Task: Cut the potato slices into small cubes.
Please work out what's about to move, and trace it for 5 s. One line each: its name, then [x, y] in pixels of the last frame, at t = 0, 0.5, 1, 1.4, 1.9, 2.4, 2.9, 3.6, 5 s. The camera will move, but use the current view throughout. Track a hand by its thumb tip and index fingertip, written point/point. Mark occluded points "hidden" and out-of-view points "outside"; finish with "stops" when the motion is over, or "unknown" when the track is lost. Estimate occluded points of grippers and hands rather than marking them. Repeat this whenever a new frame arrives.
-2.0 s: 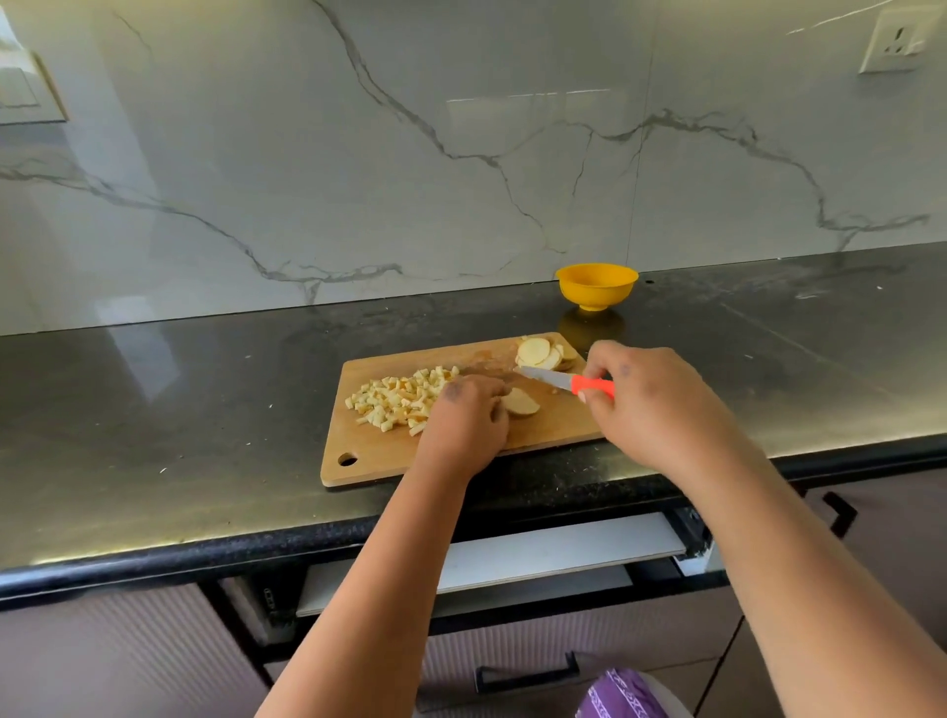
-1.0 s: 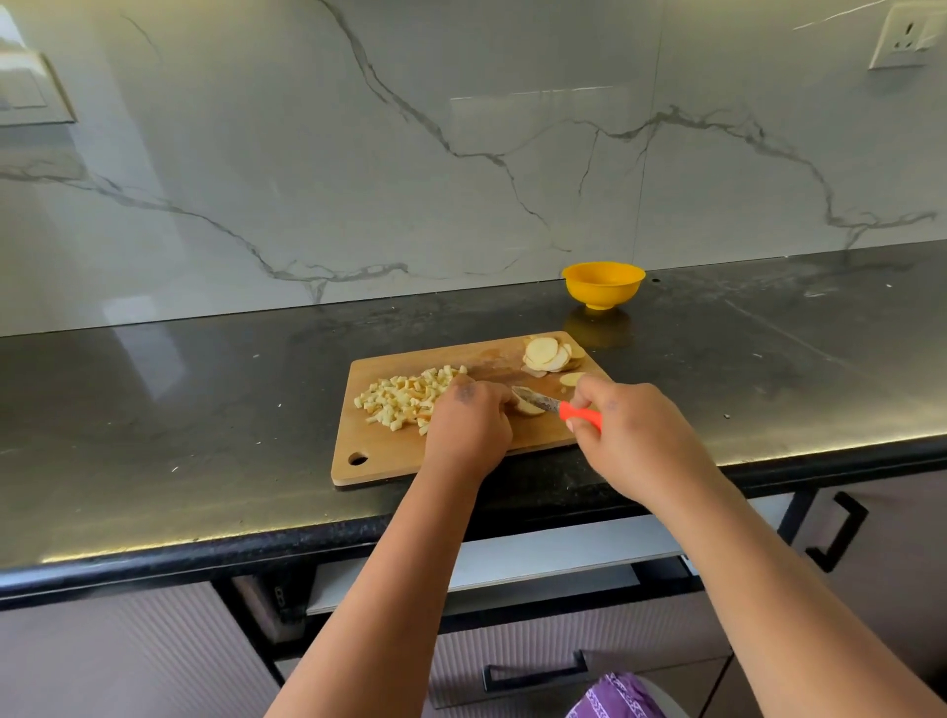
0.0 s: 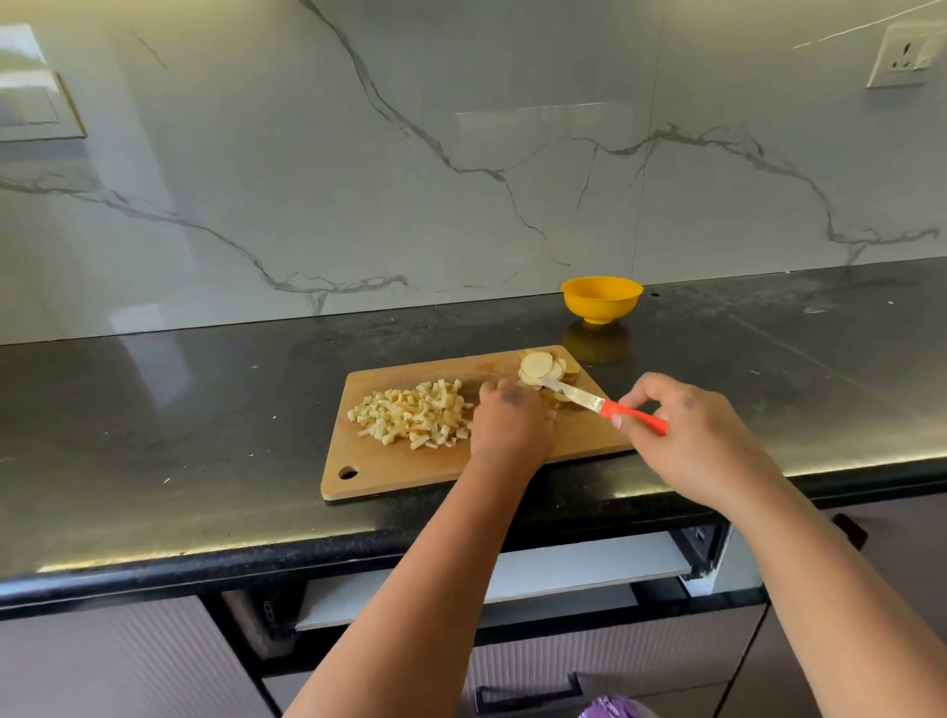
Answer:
small knife with orange-red handle: [604, 406] [607, 423] [574, 439] [585, 417] [578, 423] [567, 431] [587, 435] [575, 458] [560, 456]
pale potato slices: [549, 410] [524, 417] stops
left hand: [548, 403]/[525, 398] [528, 419]/[539, 374] [529, 412]/[520, 392] [519, 413]/[521, 396] [525, 415]/[527, 396] [494, 437]/[529, 399] [496, 440]/[524, 396] [509, 432]/[523, 399] [498, 432]/[509, 441]
right hand: [612, 413]/[622, 415] [619, 432]/[622, 431] [577, 447]/[587, 467] [595, 428]/[580, 418] [581, 432]/[568, 382] [573, 431]/[571, 442] [591, 439]/[596, 443] [592, 460]/[593, 472] [579, 457]/[577, 469]

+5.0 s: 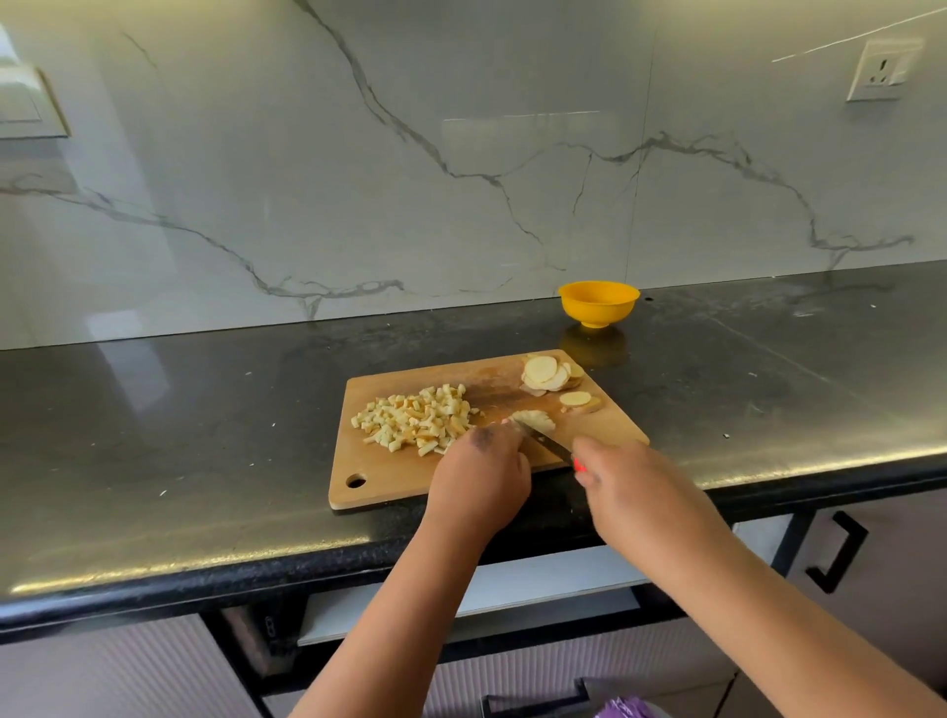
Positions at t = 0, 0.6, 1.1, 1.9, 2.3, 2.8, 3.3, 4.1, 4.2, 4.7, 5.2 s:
small knife with orange-red handle: [574, 462] [552, 449] [612, 437] [601, 427] [580, 404] stops
pale potato slices: [531, 422] [537, 427] [559, 420] [559, 420] [559, 420] [559, 420] [559, 420] [559, 420] [559, 420] hidden hidden
left hand: [508, 438]/[519, 447] [501, 444]/[514, 462] [501, 446]/[504, 457] [478, 382]/[480, 397] [485, 382]/[468, 387] [504, 383]/[508, 374] [551, 414]/[546, 414] [476, 368]/[487, 371] [503, 387]/[515, 381] [498, 408]/[498, 409] [507, 428]/[507, 427]
right hand: [593, 462]/[592, 474] [557, 452]/[561, 464] [614, 433]/[623, 445] [613, 426]/[613, 438] [587, 410]/[588, 415] [592, 401]/[592, 407] [593, 405]/[593, 407] [586, 416]/[588, 418] stops

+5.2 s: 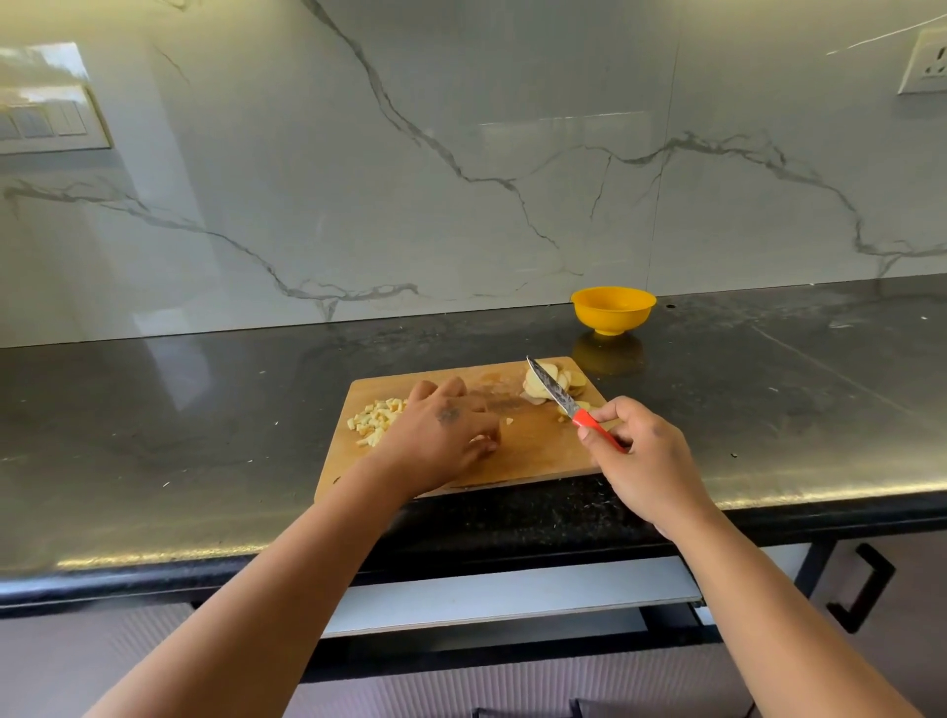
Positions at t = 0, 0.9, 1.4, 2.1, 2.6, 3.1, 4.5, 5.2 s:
small knife with orange-red handle: [580, 416] [578, 416] [604, 403] [603, 402] [567, 421] [567, 434] [565, 440] [544, 437]
round potato slices: [540, 380] [540, 380] [540, 380] [530, 378] [512, 430] stops
left hand: [498, 437]/[499, 436] [491, 411]/[518, 410] [519, 387]/[518, 371] [535, 374]/[526, 359] [522, 423]/[512, 415] [519, 430]/[515, 424] [484, 440]/[513, 425] [481, 451]/[514, 439]
right hand: [581, 425]/[585, 425] [578, 424]/[581, 425] [604, 407]/[604, 405] [602, 406]/[602, 404] [582, 434]/[574, 415] [577, 437]/[564, 428] [578, 453]/[567, 428] [565, 459]/[550, 421]

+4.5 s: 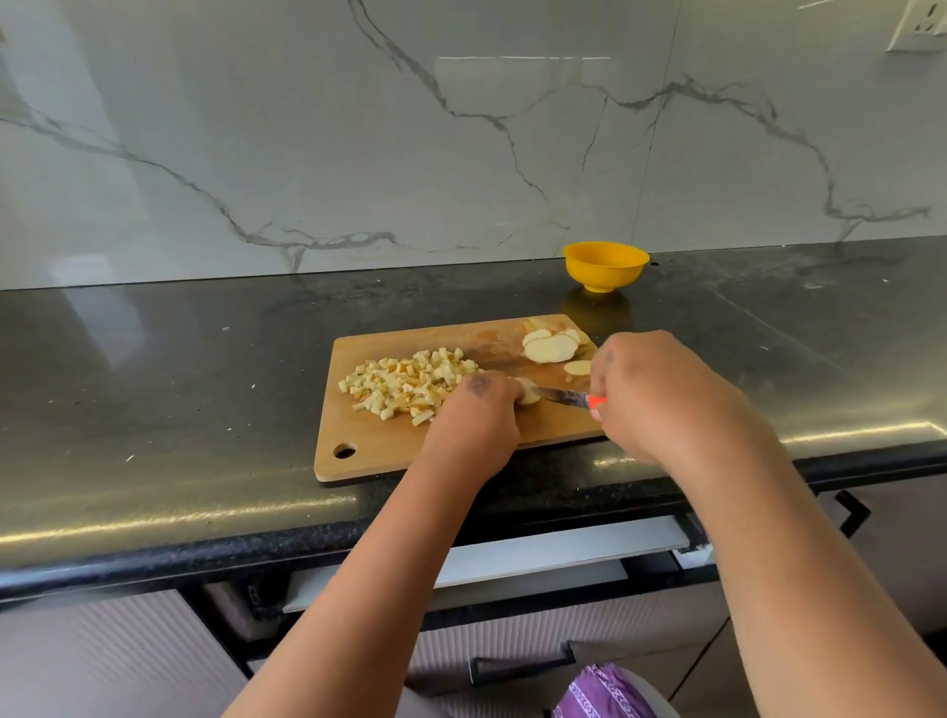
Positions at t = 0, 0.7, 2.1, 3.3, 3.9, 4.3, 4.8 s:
small knife with orange-red handle: [589, 401] [566, 398] [553, 405] [612, 364] stops
left hand: [495, 402]/[522, 386] [492, 413]/[523, 400] [488, 412]/[518, 402] [561, 385]/[561, 391] [510, 353]/[510, 374] [549, 375]/[529, 369] [550, 395]/[546, 366]
right hand: [603, 415]/[589, 388] [592, 421]/[570, 381] [582, 439]/[564, 409] [614, 371]/[608, 364] stops

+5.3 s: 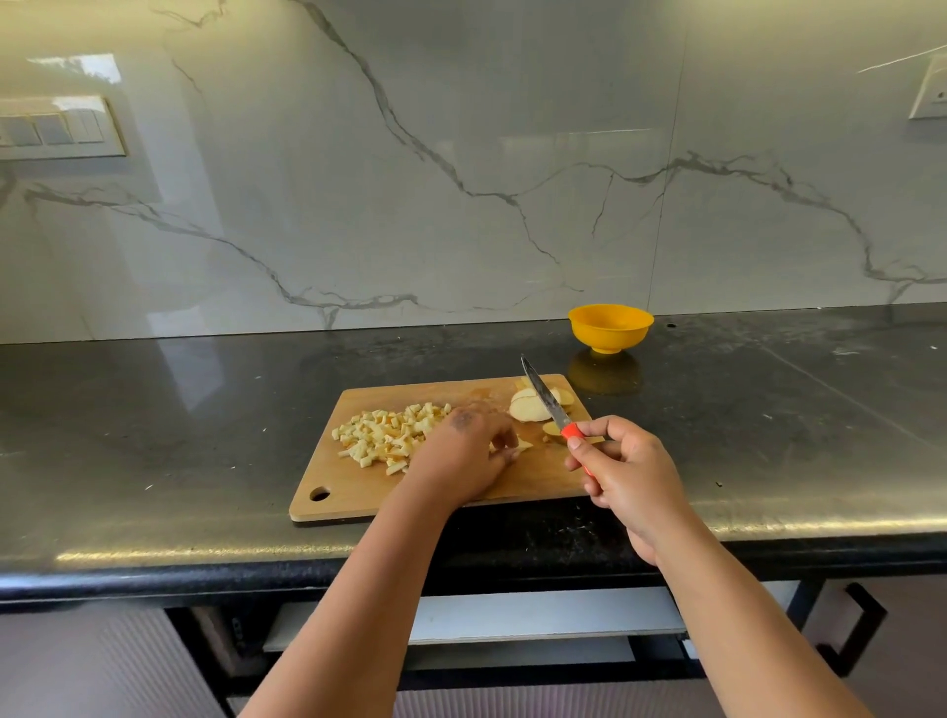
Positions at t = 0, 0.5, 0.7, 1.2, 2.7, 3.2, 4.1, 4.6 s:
small knife with orange-red handle: [570, 429] [570, 428] [570, 429] [569, 430] [567, 429] [568, 429] [578, 439] [556, 478]
left hand: [518, 444]/[517, 438] [514, 444]/[517, 441] [506, 428]/[509, 430] [524, 446]/[523, 435] [529, 460]/[518, 419] [532, 458]/[510, 429] [500, 437]/[499, 410] [456, 430]/[474, 422]
right hand: [569, 434]/[566, 427] [569, 436]/[565, 427] [567, 436]/[564, 427] [567, 435]/[566, 425] [565, 433]/[563, 425] [565, 434]/[563, 427] [584, 449]/[575, 429] [564, 492]/[561, 495]

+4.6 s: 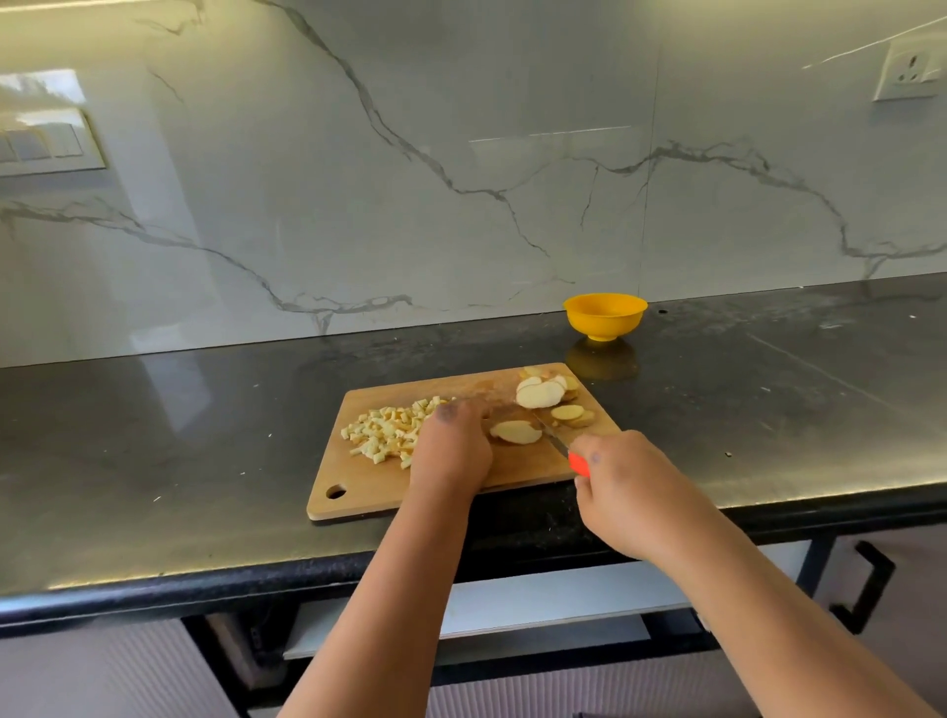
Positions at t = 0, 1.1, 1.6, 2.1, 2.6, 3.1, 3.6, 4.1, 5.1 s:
small knife with orange-red handle: [573, 457] [552, 441] [591, 452] [552, 450] [582, 474] [552, 452] [566, 462] [559, 446] [618, 449]
left hand: [467, 420]/[483, 411] [514, 427]/[515, 444] [513, 435]/[523, 419] [492, 438]/[519, 441] [490, 439]/[509, 451] [485, 436]/[505, 445] [485, 439]/[511, 439] [474, 432]/[492, 433] [481, 436]/[493, 419]
right hand: [582, 470]/[579, 474] [560, 443]/[552, 434] [595, 447]/[595, 448] [558, 449]/[560, 465] [588, 466]/[596, 474] [552, 451]/[562, 459] [566, 456]/[575, 470] [561, 448]/[575, 454] [625, 439]/[632, 454]

